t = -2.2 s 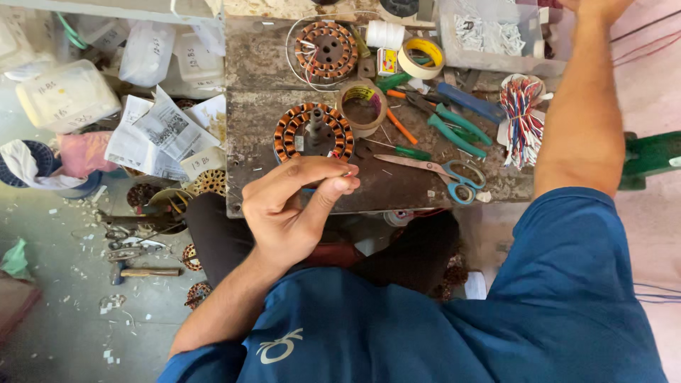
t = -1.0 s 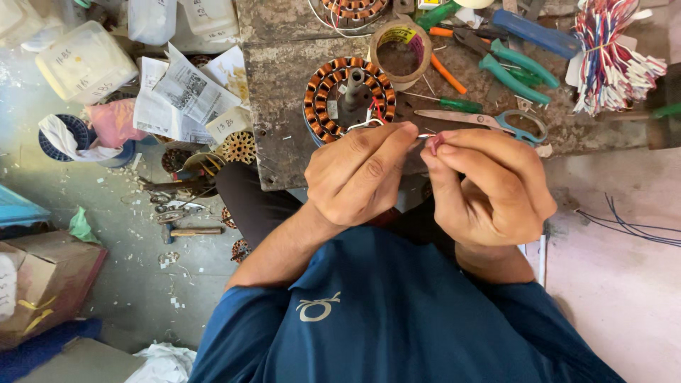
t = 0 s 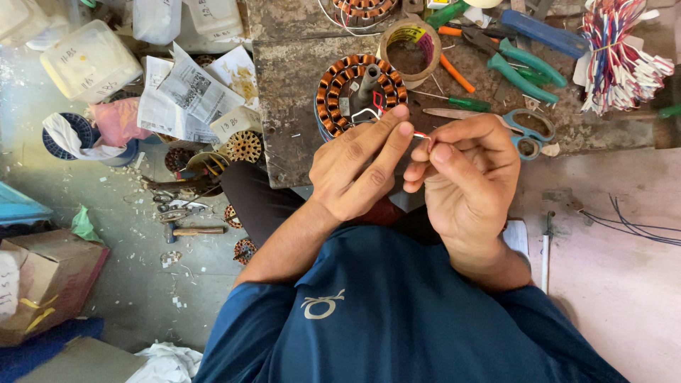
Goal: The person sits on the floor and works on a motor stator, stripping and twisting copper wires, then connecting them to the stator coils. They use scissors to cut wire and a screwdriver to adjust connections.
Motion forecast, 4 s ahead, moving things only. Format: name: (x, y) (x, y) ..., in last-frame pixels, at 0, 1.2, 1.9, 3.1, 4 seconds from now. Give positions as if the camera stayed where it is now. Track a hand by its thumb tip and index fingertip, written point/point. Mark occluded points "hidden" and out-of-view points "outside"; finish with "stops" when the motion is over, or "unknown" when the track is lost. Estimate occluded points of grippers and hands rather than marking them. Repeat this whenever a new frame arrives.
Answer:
red, white and black lead wires: (383, 115) (390, 123) (397, 126) (375, 106) (399, 78)
left hand: (388, 138)/(402, 123) (415, 150)/(401, 141) (420, 160)/(415, 133) (381, 125)/(374, 107) (370, 117)/(377, 104)
right hand: (447, 147)/(443, 142) (431, 154)/(443, 147) (418, 142)/(432, 136) (387, 86)/(377, 82) (424, 101)/(418, 92)

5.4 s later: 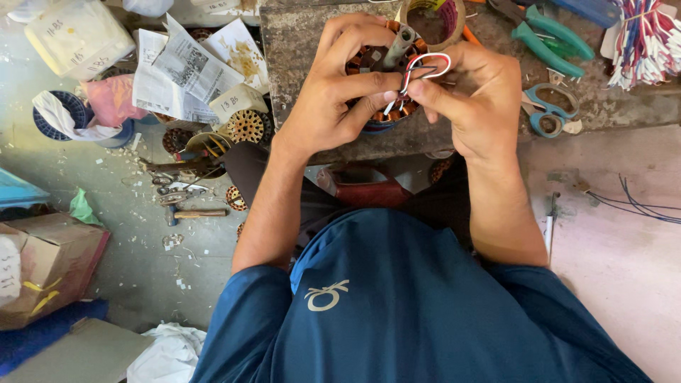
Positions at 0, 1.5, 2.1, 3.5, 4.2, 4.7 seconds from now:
red, white and black lead wires: (434, 62) (395, 79) (392, 94) (393, 125) (392, 129) (389, 137)
left hand: (396, 100)/(405, 82) (387, 95)/(391, 81) (391, 107)/(389, 83) (387, 99)/(392, 83) (390, 100)/(397, 77) (389, 104)/(399, 84)
right hand: (410, 85)/(422, 77) (390, 111)/(405, 80) (405, 125)/(418, 122) (411, 134)/(430, 123) (389, 138)/(400, 126) (384, 124)/(395, 118)

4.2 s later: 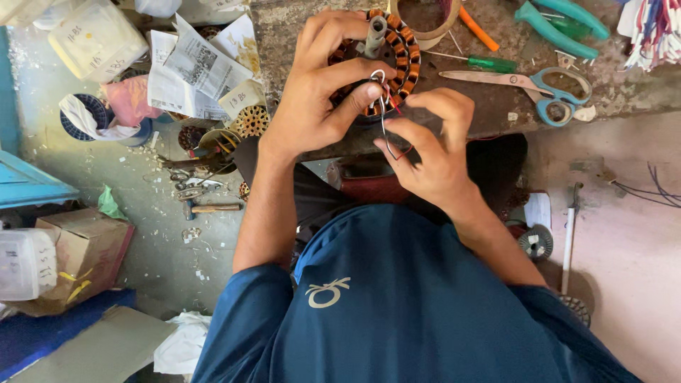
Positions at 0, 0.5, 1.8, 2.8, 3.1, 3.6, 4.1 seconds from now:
red, white and black lead wires: (390, 126) (387, 135) (386, 102) (369, 57) (388, 72) (430, 65) (424, 60)
left hand: (381, 97)/(387, 73) (381, 101)/(389, 81) (377, 95)/(377, 80) (371, 79)/outside (371, 82)/(380, 17) (365, 81)/(371, 32) (362, 77)/(364, 32)
right hand: (385, 136)/(394, 124) (376, 123)/(387, 116) (387, 123)/(393, 116) (385, 34)/(384, 25) (419, 84)/(422, 76) (370, 119)/(375, 84) (380, 118)/(377, 83)

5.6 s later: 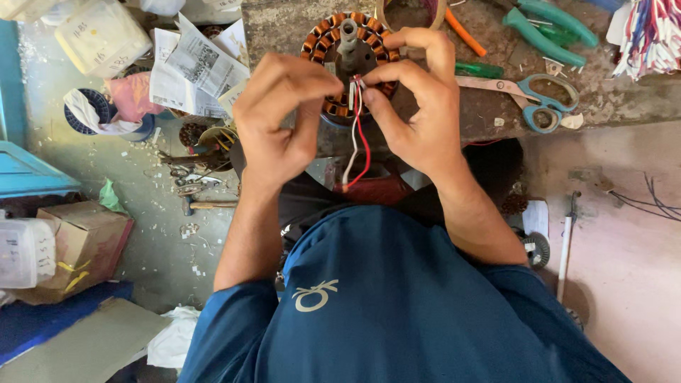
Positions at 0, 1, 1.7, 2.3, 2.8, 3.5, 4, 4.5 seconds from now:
red, white and black lead wires: (359, 138) (362, 152) (362, 150) (368, 147) (360, 143) (364, 131) (376, 130) (381, 135)
left hand: (321, 89)/(335, 84) (367, 96)/(353, 81) (355, 95)/(357, 82) (358, 93)/(357, 83) (356, 91)/(353, 79) (355, 88)/(352, 78) (361, 93)/(358, 82) (362, 115)/(364, 85)
right hand: (367, 95)/(373, 82) (367, 99)/(374, 91) (364, 93)/(371, 83) (377, 144)/(367, 86) (356, 141)/(370, 84) (358, 157)/(371, 84) (370, 145)/(390, 103) (370, 143)/(383, 109)

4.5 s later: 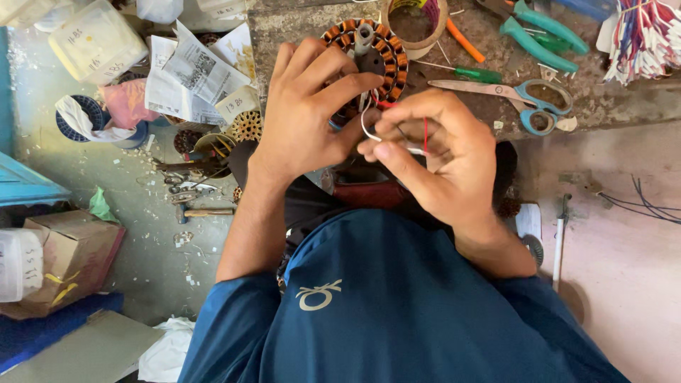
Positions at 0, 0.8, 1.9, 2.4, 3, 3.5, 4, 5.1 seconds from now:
copper-wound motor stator with shaft: (360, 66) (350, 74) (356, 81) (362, 92) (354, 99) (360, 90) (361, 64) (361, 64)
red, white and black lead wires: (389, 136) (390, 82) (398, 79) (386, 95) (402, 134) stops
left hand: (368, 118)/(372, 88) (331, 89)/(327, 58) (348, 92)/(350, 61) (352, 96)/(340, 94) (325, 88)/(311, 74) (364, 122)/(357, 91) (382, 177)/(383, 172) (405, 230)/(411, 219)
right hand: (380, 144)/(392, 112) (346, 133)/(359, 94) (352, 130)/(363, 95) (348, 135)/(360, 98) (365, 115)/(376, 84) (428, 111)/(431, 99) (498, 93)/(502, 92) (516, 22)/(519, 8)

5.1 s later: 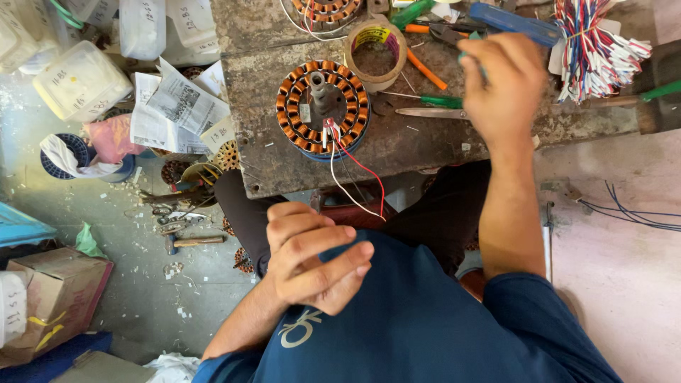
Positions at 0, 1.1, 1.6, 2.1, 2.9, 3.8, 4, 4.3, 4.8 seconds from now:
blue-handled scissors: (458, 114) (472, 121) (525, 125) (464, 223) (498, 141) (503, 94) stops
thin copper wire strands: hidden (409, 246) (401, 244) (422, 220) (417, 213) (438, 213) (458, 210) (443, 217) (464, 254)
left hand: (374, 260)/(375, 251) (402, 242)/(405, 246) (385, 223)/(395, 223) (418, 183)/(422, 179) (443, 155)/(444, 140) (431, 177)/(428, 170) (448, 203)/(444, 192) (430, 217)/(429, 204) (444, 255)/(450, 243)
right hand: (467, 60)/(466, 49) (507, 137)/(499, 122) (542, 159)/(557, 131) (478, 290)/(448, 238) (482, 187)/(477, 168) (492, 137)/(493, 105) (469, 192)/(452, 175) (449, 219)/(444, 220) (568, 218)/(558, 220)

